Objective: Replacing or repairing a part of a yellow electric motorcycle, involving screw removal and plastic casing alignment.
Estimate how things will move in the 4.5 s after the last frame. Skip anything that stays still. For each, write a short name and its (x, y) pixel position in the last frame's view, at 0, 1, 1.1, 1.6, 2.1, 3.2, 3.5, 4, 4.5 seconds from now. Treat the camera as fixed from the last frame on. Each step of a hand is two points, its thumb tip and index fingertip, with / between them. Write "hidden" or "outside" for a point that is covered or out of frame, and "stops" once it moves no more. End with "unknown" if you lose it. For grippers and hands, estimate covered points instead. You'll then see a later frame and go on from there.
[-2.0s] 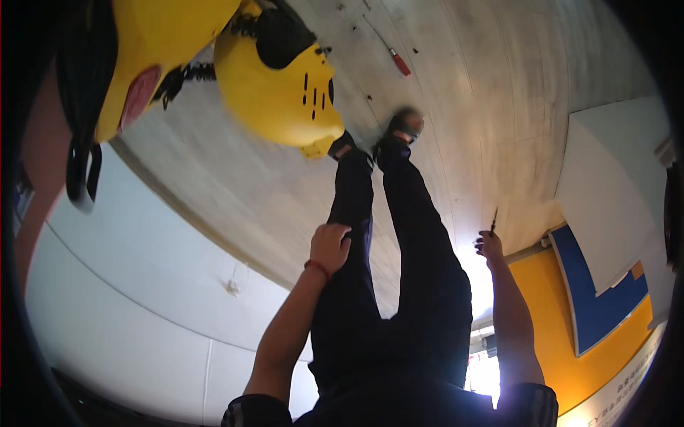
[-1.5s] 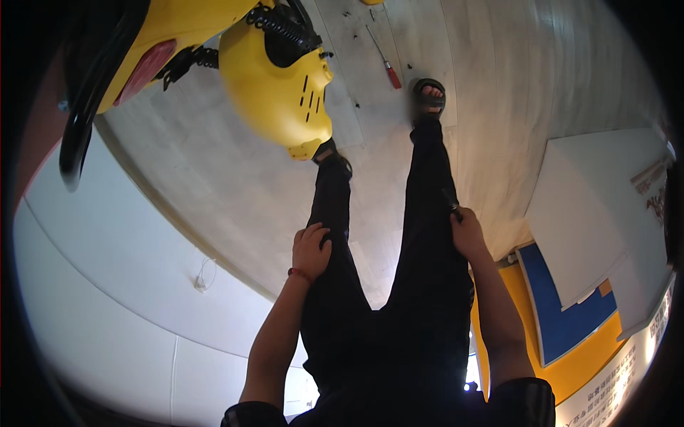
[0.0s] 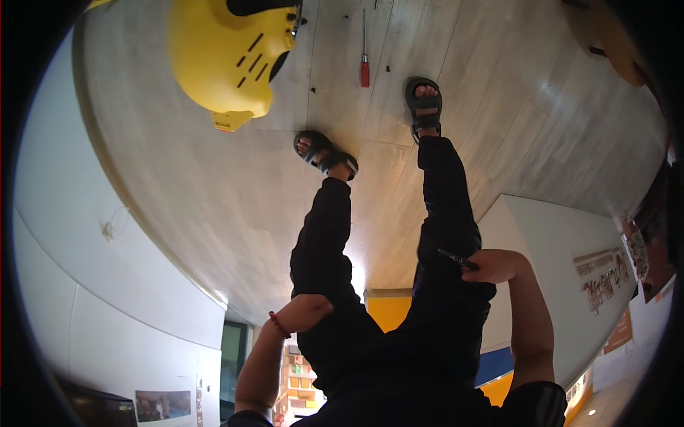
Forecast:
black L-shaped bit driver handle: (468, 265) outside outside outside outside outside (364, 21) (357, 42) (358, 45)
metal screwdriver bit: (447, 254) outside outside outside outside outside (322, 19) (316, 41) (318, 40)
left hand: (330, 306)/(329, 306) (327, 105)/(327, 106) (324, 98)/(325, 99) (313, 98)/(312, 95) (287, 110)/(286, 108) (317, 59)/(315, 51) (320, 54)/(321, 45) (320, 45)/(327, 36) (323, 43)/(329, 36)
right hand: (469, 280)/(475, 284) outside outside outside outside outside (366, 25)/(352, 19) (363, 48)/(358, 44) (362, 52)/(357, 48)

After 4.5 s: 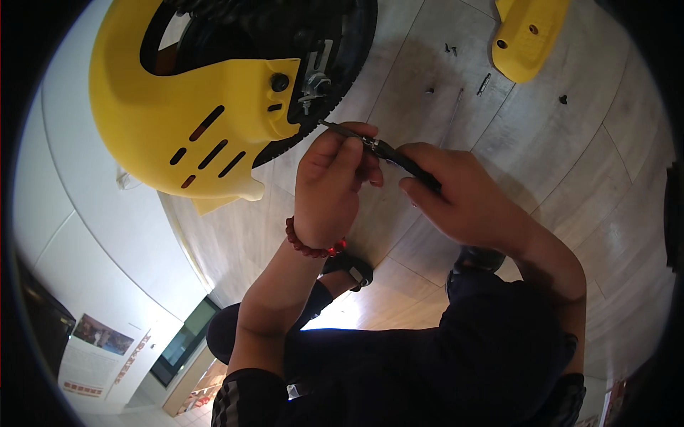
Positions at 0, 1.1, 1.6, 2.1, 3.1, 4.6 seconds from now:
black L-shaped bit driver handle: (410, 168) (416, 122) (431, 106) outside hidden hidden
metal screwdriver bit: (342, 131) (342, 90) (350, 62) hidden hidden hidden
left hand: (348, 140)/(368, 127) (348, 100)/(371, 90) (367, 79)/(383, 64) outside (91, 79)/(93, 70) (109, 53)/(108, 40)
right hand: (411, 186)/(406, 172) (419, 136)/(416, 131) (434, 114)/(425, 114) outside outside unknown

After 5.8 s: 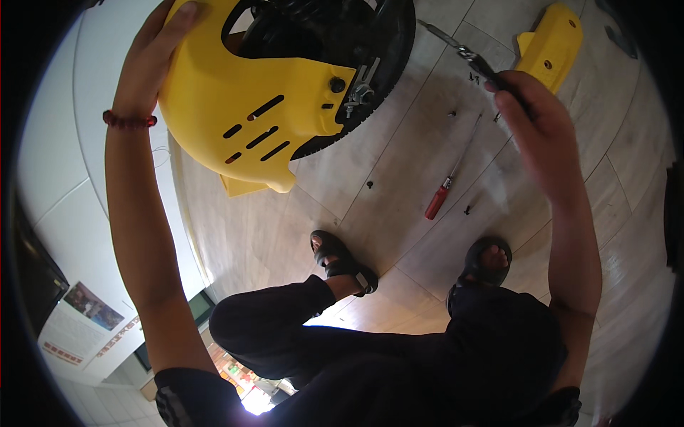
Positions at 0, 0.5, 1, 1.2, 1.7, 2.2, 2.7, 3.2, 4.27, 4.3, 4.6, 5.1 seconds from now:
black L-shaped bit driver handle: (497, 81) (461, 136) (448, 157) (433, 149) (423, 141) (425, 131) (421, 130) (430, 139) (438, 137) (434, 139) (435, 137) (430, 141)
metal screwdriver bit: (439, 34) (394, 97) (388, 120) (375, 109) (363, 101) (369, 93) (367, 94) (370, 94) (358, 94) stops
left hand: outside (288, 159)/(296, 141) (397, 134)/(415, 125) (376, 118)/(404, 102) (366, 108)/(393, 96) (374, 102)/(403, 93) (370, 101)/(398, 92) (370, 102)/(397, 94) (364, 97)/(396, 94) (363, 96)/(394, 93) (373, 99)/(405, 94) (377, 99)/(403, 93)
right hand: (497, 97)/(490, 87) (460, 149)/(457, 132) (444, 172)/(444, 156) (435, 163)/(435, 144) (432, 154)/(427, 135) (441, 148)/(434, 127) (436, 145)/(425, 122) (431, 155)/(422, 141) (453, 143)/(435, 130) (448, 153)/(437, 127) (451, 153)/(438, 151) (445, 148)/(429, 132)

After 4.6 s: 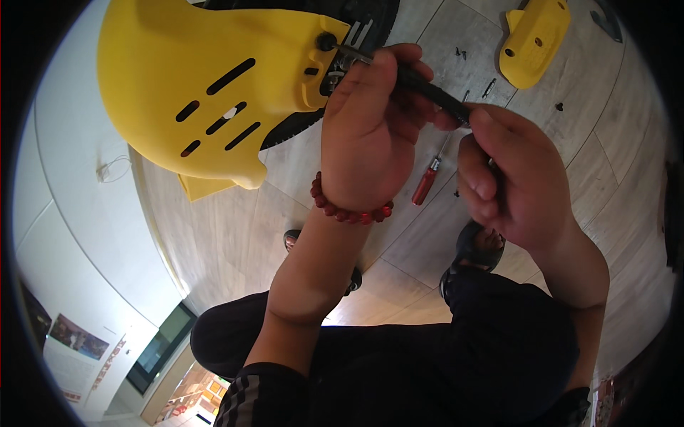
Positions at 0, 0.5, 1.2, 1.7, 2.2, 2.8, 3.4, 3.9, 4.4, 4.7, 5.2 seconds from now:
black L-shaped bit driver handle: (451, 106) (443, 111) (445, 105) (454, 117) (441, 125) (440, 127) (447, 131) (459, 130) (447, 120) (443, 156) (461, 142)
metal screwdriver bit: (356, 53) (353, 56) (356, 58) (358, 55) (355, 58) (352, 62) (371, 79) (409, 84) (430, 104) (436, 91) (466, 131)
metal screwdriver bit: (488, 89) (488, 89) (488, 89) (488, 89) (493, 87) (518, 54) (515, 62) (503, 77) (495, 77) (489, 98) (489, 99)
left hand: (369, 60)/(409, 55) (376, 60)/(406, 55) (377, 62)/(411, 57) (357, 68)/(406, 49) (355, 77)/(400, 59) (366, 83)/(406, 66) (395, 99)/(420, 81) (437, 113)/(452, 91) (439, 117)/(450, 96) (441, 125)/(452, 110) (457, 148)/(457, 135)
right hand: (476, 125)/(452, 125) (464, 120)/(439, 102) (459, 140)/(438, 132) (584, 55)/(571, 58) (481, 88)/(491, 97) (510, 61)/(500, 60) (505, 73)/(502, 57) (501, 89)/(497, 77) (498, 88)/(493, 75) (489, 104)/(492, 98) (464, 109)/(456, 121)

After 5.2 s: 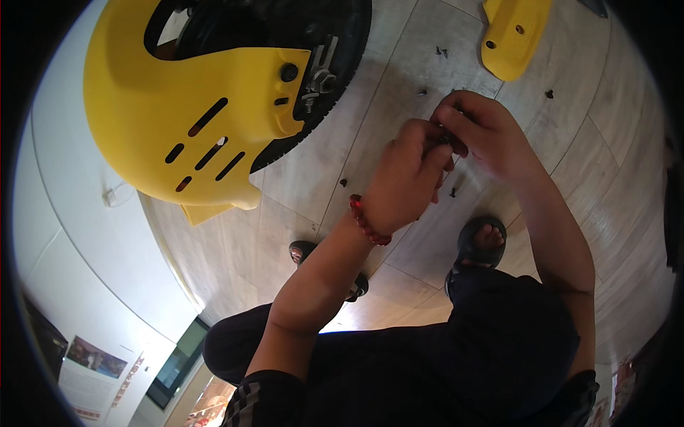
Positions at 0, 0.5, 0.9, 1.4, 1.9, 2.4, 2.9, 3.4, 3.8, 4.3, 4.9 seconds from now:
black L-shaped bit driver handle: (442, 144) (429, 150) (409, 139) (420, 140) (429, 141) (430, 138) (438, 141) (436, 142) (435, 134) (446, 141) (484, 156)
metal screwdriver bit: (446, 132) (437, 142) (523, 90) hidden hidden hidden hidden hidden hidden hidden (494, 109)
metal screwdriver bit: (472, 94) (470, 97) (470, 97) (468, 95) (470, 93) (477, 97) (480, 103) (475, 103) (474, 97) (484, 106) (477, 109)
left hand: (438, 151)/(438, 137) (431, 154)/(429, 155) (412, 146)/(427, 159) (424, 145)/(433, 144) (437, 148)/(443, 133) (441, 146)/(443, 125) (447, 148)/(451, 132) (443, 150)/(447, 139) (441, 144)/(448, 138) (445, 153)/(453, 154) (483, 145)/(498, 139)
right hand: (441, 110)/(436, 124) (436, 128)/(435, 139) (517, 92)/(523, 103) (474, 100)/(485, 96) (473, 92)/(462, 95) (483, 103)/(469, 88) (478, 112)/(471, 98) (471, 109)/(473, 111) (468, 96)/(461, 96) (476, 115)/(467, 112) (477, 176)/(479, 138)

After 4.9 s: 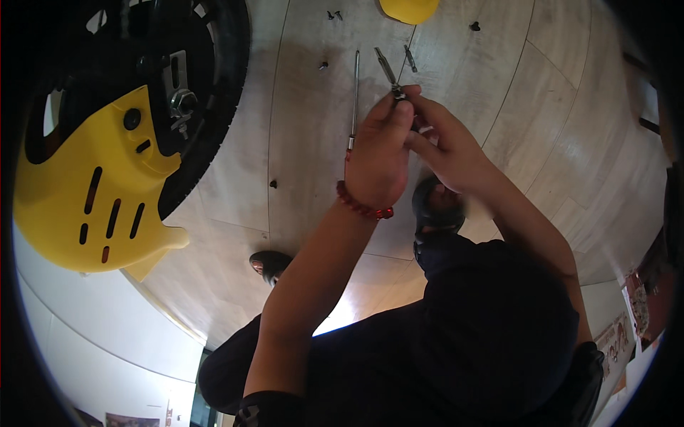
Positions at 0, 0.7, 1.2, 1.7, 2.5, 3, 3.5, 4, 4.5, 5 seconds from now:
black L-shaped bit driver handle: (407, 115) (449, 123) (453, 121) (486, 134) (496, 148) (486, 146) (348, 113) (254, 133) (253, 124) (247, 118)
metal screwdriver bit: (385, 66) (394, 87) (389, 80) (445, 104) (474, 126) (464, 127) (219, 89) (146, 137) (145, 131) (137, 139)
left hand: (401, 104)/(418, 92) (397, 92)/(414, 93) (392, 82)/(404, 81) (454, 105)/(466, 115) (496, 143)/(518, 153) (494, 140)/(510, 150) (310, 104)/(330, 70) (218, 137)/(241, 95) (212, 128)/(240, 83) (207, 130)/(235, 71)
right hand: (406, 139)/(399, 97) (445, 131)/(436, 126) (448, 127)/(438, 123) (485, 141)/(480, 136) (502, 159)/(506, 166) (495, 156)/(500, 158) (356, 127)/(339, 89) (278, 144)/(246, 118) (277, 137)/(250, 107) (289, 126)/(244, 91)

